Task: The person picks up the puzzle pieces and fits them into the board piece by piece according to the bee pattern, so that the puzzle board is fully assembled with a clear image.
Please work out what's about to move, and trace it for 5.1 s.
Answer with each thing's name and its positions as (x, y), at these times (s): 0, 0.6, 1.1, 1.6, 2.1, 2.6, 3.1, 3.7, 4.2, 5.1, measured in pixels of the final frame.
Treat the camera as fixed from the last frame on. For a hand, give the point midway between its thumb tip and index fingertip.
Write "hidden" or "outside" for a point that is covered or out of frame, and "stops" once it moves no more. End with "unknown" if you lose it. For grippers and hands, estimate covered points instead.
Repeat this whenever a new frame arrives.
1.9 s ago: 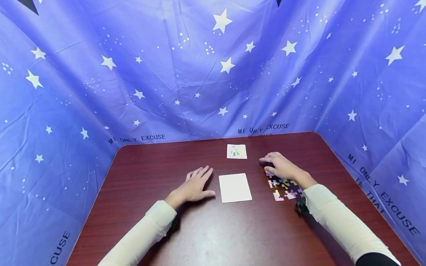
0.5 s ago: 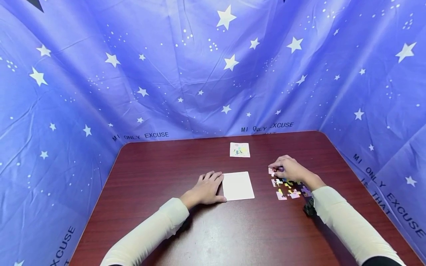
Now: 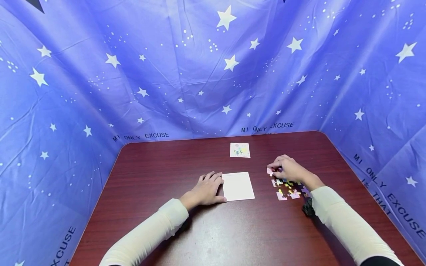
pink corner puzzle piece with red spot: (270, 171) (256, 173) (244, 176) (233, 179) (227, 179) stops
right hand: (274, 171) (259, 173) (247, 175) (237, 179) (231, 180) (232, 181) (233, 180) (251, 173) (272, 167) (288, 170)

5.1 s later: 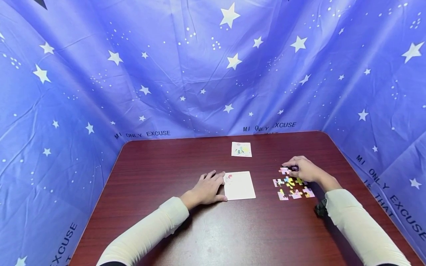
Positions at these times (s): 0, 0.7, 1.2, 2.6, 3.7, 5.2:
pink edge puzzle piece: (285, 171) (284, 171) (281, 169) (247, 175) (237, 177) (236, 177)
right hand: (289, 170) (288, 171) (286, 170) (251, 176) (240, 179) (240, 179)

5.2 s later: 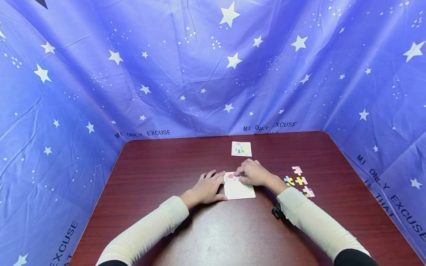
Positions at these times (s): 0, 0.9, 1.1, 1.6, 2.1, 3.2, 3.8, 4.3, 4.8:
right hand: (240, 179) (248, 173) (256, 170) (276, 167) (294, 166) (300, 170) stops

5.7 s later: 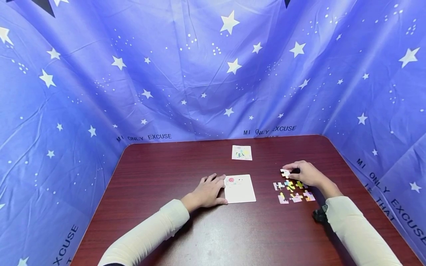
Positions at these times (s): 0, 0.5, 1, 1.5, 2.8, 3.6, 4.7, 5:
pale pink corner puzzle piece: (285, 173) (270, 174) (257, 176) (248, 179) stops
right hand: (290, 173) (274, 173) (261, 175) (251, 179) (247, 180) (248, 181) (267, 179) (275, 181)

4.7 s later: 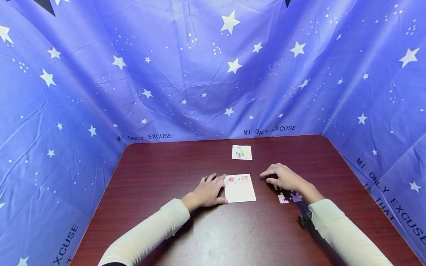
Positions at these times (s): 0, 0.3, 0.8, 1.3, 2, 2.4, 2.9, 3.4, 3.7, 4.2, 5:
puzzle piece with dark and yellow markings: hidden (278, 186) (278, 186) (278, 185) (277, 184) (270, 183) (256, 184) (240, 187) (235, 187) (231, 188) (230, 188)
right hand: (267, 178) (275, 180) (282, 184) (282, 186) (281, 186) (274, 184) (260, 184) (246, 187) (239, 187) (235, 189) (235, 189)

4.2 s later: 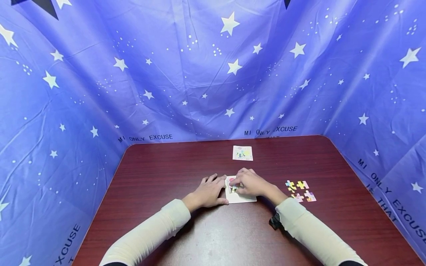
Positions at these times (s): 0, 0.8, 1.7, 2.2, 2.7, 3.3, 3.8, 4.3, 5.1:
right hand: (236, 190) (235, 190) (236, 190) (235, 191) (236, 191) (235, 189) (236, 191) (242, 185) (273, 177)

